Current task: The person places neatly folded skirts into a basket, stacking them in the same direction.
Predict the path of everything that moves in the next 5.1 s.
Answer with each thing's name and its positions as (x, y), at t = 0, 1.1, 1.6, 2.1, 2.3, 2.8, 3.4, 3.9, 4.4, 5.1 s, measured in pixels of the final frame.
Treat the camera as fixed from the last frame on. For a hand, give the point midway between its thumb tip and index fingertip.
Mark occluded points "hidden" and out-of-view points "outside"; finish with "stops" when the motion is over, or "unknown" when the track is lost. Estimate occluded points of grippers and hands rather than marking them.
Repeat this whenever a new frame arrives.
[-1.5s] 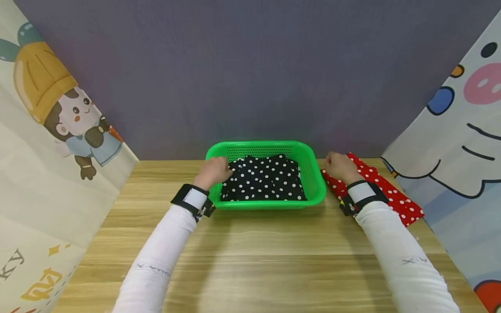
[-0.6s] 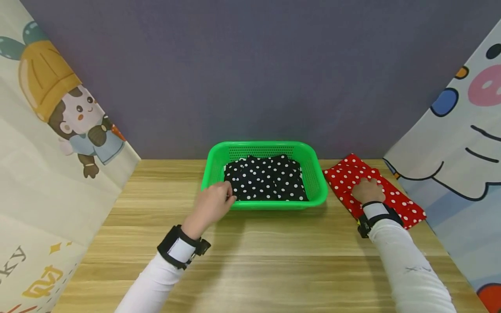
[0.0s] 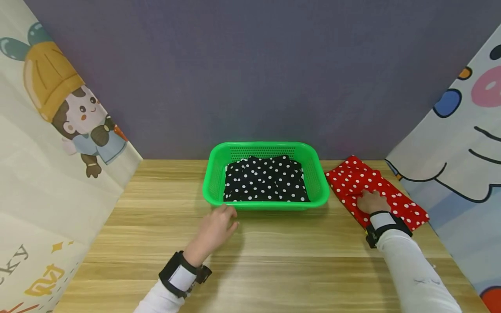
red polka-dot skirt: (375, 192) (372, 206) (372, 222) (374, 236) (373, 240) (366, 248) (343, 253) (325, 254) (312, 256) (294, 258)
left hand: (238, 223) (246, 229) (248, 233) (251, 235) (253, 237) (266, 246) (290, 257) (298, 264) (283, 268) (263, 271)
right hand: (367, 199) (367, 215) (367, 231) (369, 247) (369, 248) (360, 256) (335, 263) (318, 265) (311, 268) (334, 260)

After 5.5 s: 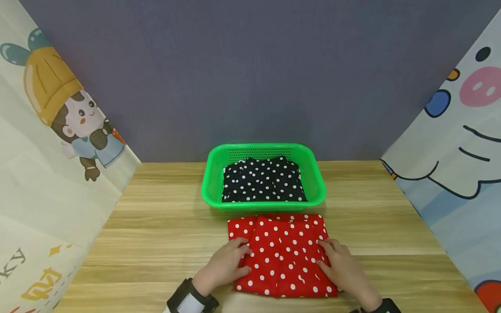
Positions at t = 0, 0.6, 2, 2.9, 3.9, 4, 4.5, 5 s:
red polka-dot skirt: (281, 256) (268, 255) (269, 255) (270, 254) (271, 258) (271, 257) (272, 254) (270, 232)
left hand: (252, 264) (238, 262) (231, 242) (231, 239) (231, 245) (231, 245) (228, 242) (229, 221)
right hand: (321, 258) (308, 258) (309, 236) (308, 236) (310, 240) (311, 240) (313, 235) (310, 214)

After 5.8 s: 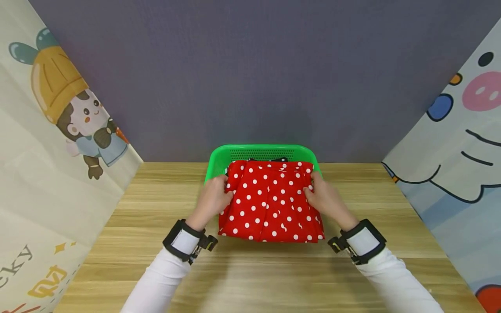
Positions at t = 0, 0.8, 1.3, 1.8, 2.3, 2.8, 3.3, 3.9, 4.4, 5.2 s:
red polka-dot skirt: (271, 201) (267, 176) (268, 170) (268, 171) (268, 175) (268, 178) stops
left hand: (232, 187) (232, 165) (233, 160) (235, 162) (238, 164) (238, 164) (238, 172) (234, 173) (234, 172) (245, 175)
right hand: (311, 184) (305, 159) (302, 151) (301, 153) (301, 157) (298, 161) (296, 168) (298, 165) (299, 163) (294, 174)

